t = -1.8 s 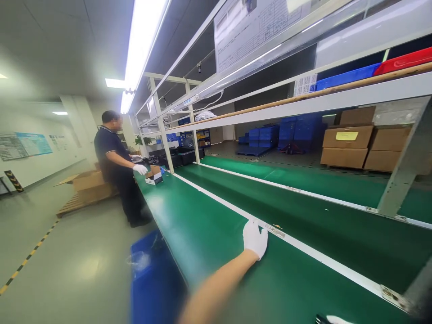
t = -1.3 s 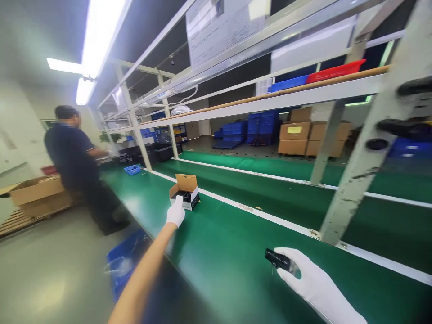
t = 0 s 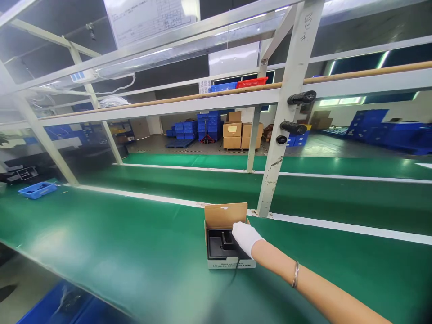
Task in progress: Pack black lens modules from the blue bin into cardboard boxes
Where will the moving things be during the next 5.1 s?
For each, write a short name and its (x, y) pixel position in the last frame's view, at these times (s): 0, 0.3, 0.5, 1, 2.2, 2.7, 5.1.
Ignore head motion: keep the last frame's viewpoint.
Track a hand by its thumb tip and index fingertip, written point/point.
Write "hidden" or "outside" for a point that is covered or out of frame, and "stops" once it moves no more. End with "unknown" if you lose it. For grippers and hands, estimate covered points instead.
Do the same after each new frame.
open white cardboard box: (228, 240) (228, 240) (228, 240) (228, 240) (232, 235) (245, 248) outside
black lens module with cable: (236, 242) (208, 275) (228, 247) (238, 243) (232, 241) (246, 248) outside
right hand: (242, 234)/(238, 234) (227, 277)/(212, 248) (230, 241)/(228, 233) (239, 222)/(229, 216) (236, 254)/(243, 250) (249, 281)/(259, 271) unknown

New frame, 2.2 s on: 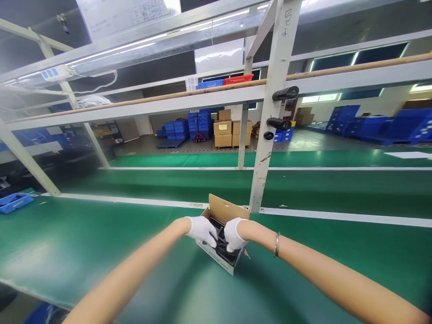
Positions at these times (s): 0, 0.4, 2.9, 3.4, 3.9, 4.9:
open white cardboard box: (223, 236) (238, 248) outside stops
black lens module with cable: (223, 243) (237, 249) outside stops
left hand: (215, 248)/(216, 243) (230, 268)/(230, 261) unknown
right hand: (230, 252)/(236, 248) (244, 278)/(253, 268) unknown

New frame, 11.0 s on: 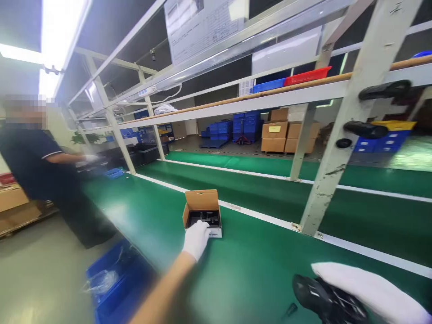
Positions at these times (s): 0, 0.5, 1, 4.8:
open white cardboard box: (203, 214) outside stops
black lens module with cable: hidden (279, 220) (267, 244) outside

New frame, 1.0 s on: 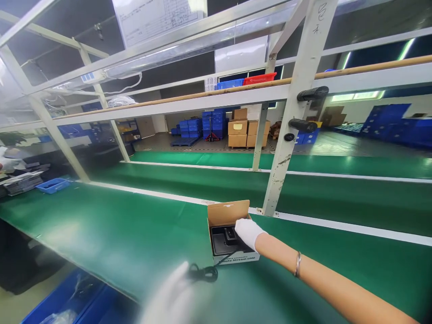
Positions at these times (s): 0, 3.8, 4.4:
black lens module with cable: (239, 237) outside outside

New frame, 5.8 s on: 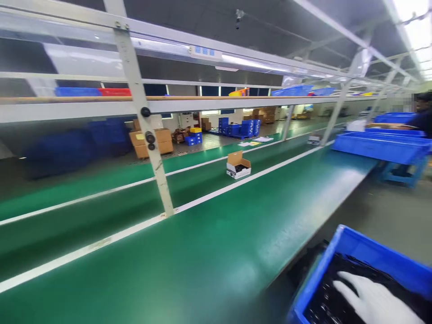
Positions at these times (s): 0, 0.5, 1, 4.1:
black lens module with cable: hidden outside (77, 305) (116, 273)

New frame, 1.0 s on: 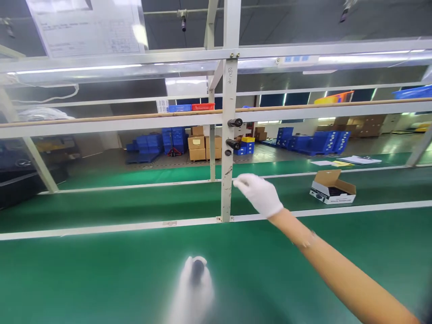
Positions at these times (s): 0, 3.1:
black lens module with cable: (197, 270) (212, 258)
left hand: (194, 256)/(204, 265) outside/(167, 307)
right hand: (235, 186)/(238, 190) (226, 255)/(223, 254)

